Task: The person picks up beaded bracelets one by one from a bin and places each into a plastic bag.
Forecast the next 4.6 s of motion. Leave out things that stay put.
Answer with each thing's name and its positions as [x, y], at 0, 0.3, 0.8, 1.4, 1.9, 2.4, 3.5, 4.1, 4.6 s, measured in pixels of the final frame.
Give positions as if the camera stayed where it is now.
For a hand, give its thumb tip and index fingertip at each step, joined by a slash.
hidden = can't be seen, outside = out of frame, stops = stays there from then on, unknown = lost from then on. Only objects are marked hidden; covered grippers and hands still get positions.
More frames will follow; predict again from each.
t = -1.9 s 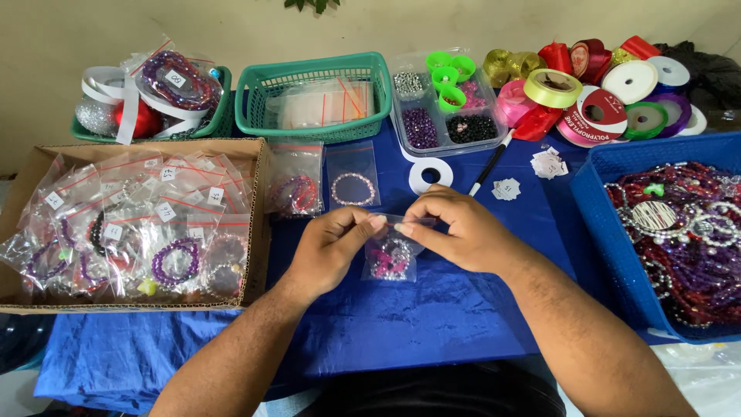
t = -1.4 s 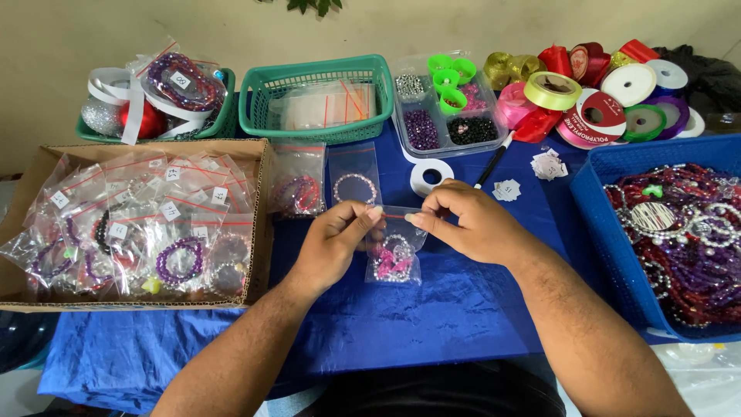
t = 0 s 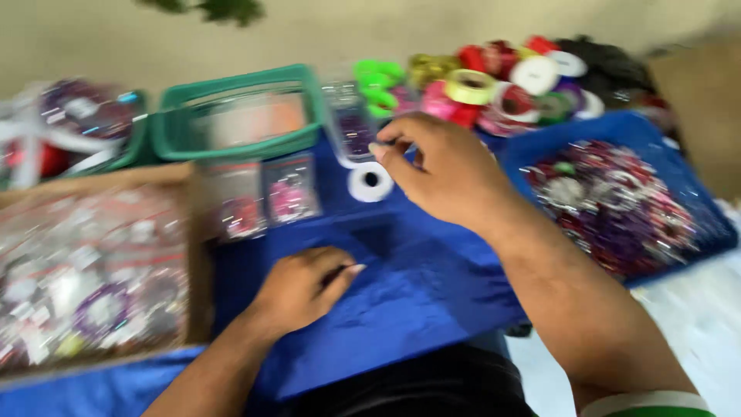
purple and red bead strand with round striped pendant: [566, 193] [566, 193] [569, 191] [660, 127] [532, 139] [372, 229] [346, 260] [358, 273] [355, 271]
left hand: [354, 276]/[351, 269] [358, 278]/[350, 269] [356, 271]/[351, 264] [359, 271]/[354, 266] [364, 288]/[354, 243] [342, 267]/[341, 253] [343, 263]/[336, 229] [338, 258]/[333, 238] [326, 269]/[298, 266]
right hand: [378, 154]/[385, 143] [579, 153]/[580, 143] [569, 200]/[577, 181] [667, 98]/[673, 98] [552, 69]/[579, 37] [387, 181]/[388, 164] [355, 273]/[331, 224] [367, 253]/[363, 243] [392, 298]/[391, 274]

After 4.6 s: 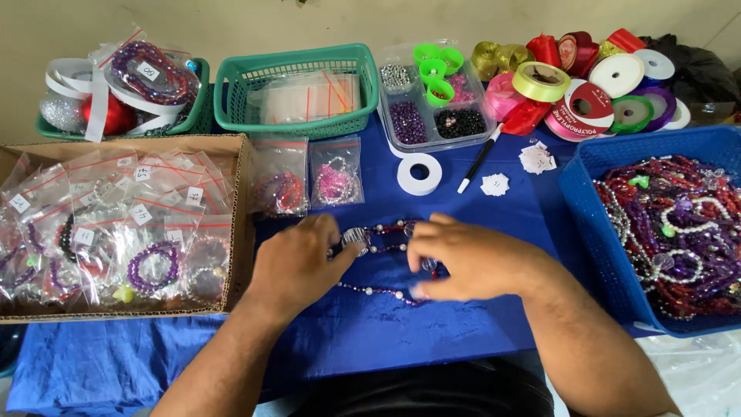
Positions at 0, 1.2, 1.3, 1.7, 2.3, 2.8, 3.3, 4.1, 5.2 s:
left hand: [357, 248]/[330, 242] [360, 242]/[361, 229] [359, 237]/[369, 226] [362, 246]/[371, 217] [368, 252]/[370, 238] [383, 248]/[374, 219] [377, 237]/[367, 220] [360, 213]/[349, 203] [294, 99]/[287, 88]
right hand: [419, 288]/[422, 263] [389, 225]/[391, 227] [389, 227]/[391, 227] [384, 248]/[403, 246] [400, 264]/[411, 254] [415, 238]/[421, 222] [402, 247]/[414, 227] [414, 230]/[410, 210] [421, 226]/[415, 213]

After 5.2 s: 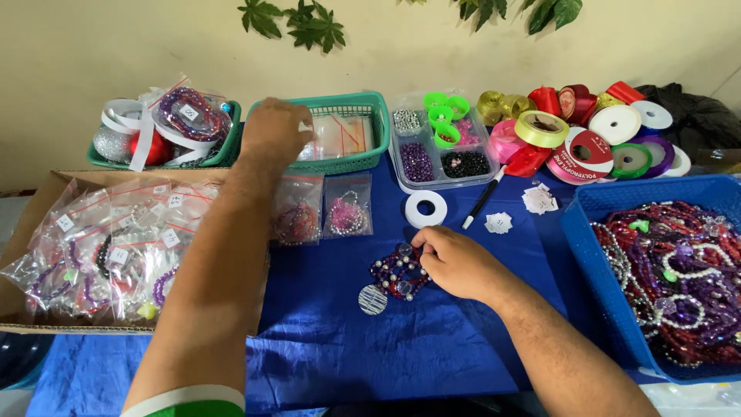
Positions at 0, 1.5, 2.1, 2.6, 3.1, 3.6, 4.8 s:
purple and red bead strand with round striped pendant: [396, 276] [390, 275] [390, 275] [390, 275] [388, 275] [407, 236] [406, 248]
small clear zip bag: [315, 137] [365, 292] [359, 287] [347, 268] [367, 286] [368, 273] [374, 279]
left hand: [313, 137]/[306, 127] [374, 250]/[380, 261] [372, 243]/[379, 250] [350, 229]/[359, 242] [367, 252]/[365, 245] [366, 246]/[365, 236] [368, 244]/[376, 243]
right hand: [425, 259]/[420, 247] [381, 289]/[383, 269] [387, 291]/[391, 276] [406, 282]/[399, 232] [398, 289]/[402, 260] [409, 247]/[417, 239] [418, 247]/[405, 243]

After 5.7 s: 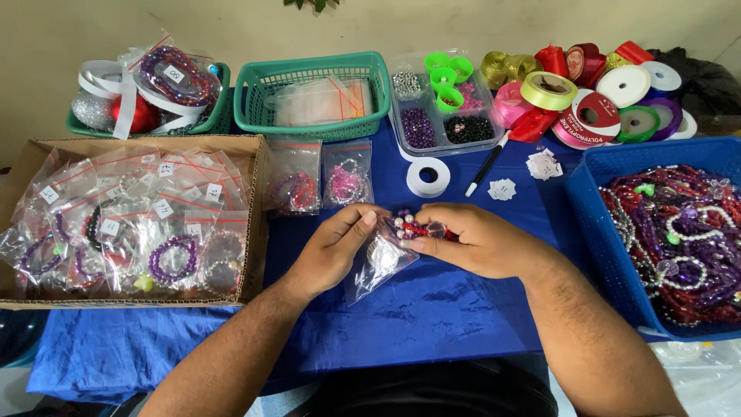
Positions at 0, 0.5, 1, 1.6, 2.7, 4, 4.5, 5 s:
purple and red bead strand with round striped pendant: [409, 233] [413, 240] [405, 249] [400, 255] [391, 246] [392, 246] [394, 243] [394, 251]
small clear zip bag: [379, 259] [391, 264] [387, 267] [398, 260] [391, 249] [392, 239] [394, 237] [394, 248]
left hand: [370, 218]/[388, 220] [389, 243]/[399, 226] [393, 250]/[401, 233] [391, 255]/[404, 220] [391, 249]/[394, 215] [373, 223]/[382, 218] [371, 223]/[377, 225] [382, 237]/[391, 234]
right hand: [415, 246]/[416, 239] [421, 254]/[416, 228] [422, 251]/[411, 233] [401, 241]/[402, 223] [407, 242]/[401, 230] [419, 221]/[425, 215] [418, 234]/[424, 221] [402, 244]/[408, 236]

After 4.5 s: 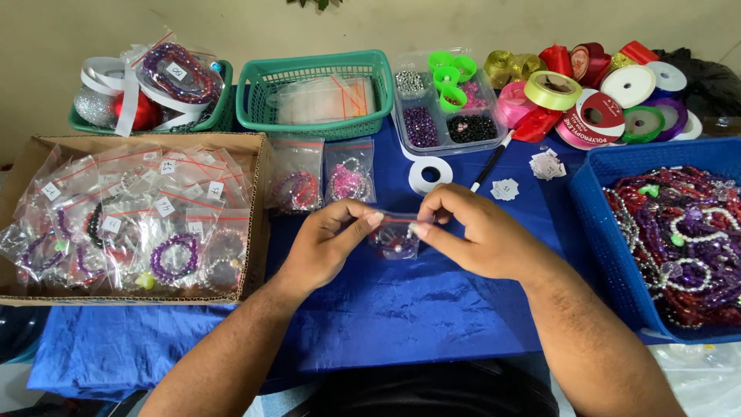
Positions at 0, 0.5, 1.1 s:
left hand: [372, 222]/[378, 223] [383, 236]/[392, 234] [372, 226]/[374, 226]
right hand: [419, 233]/[425, 220] [403, 243]/[410, 235] [417, 232]/[426, 222]

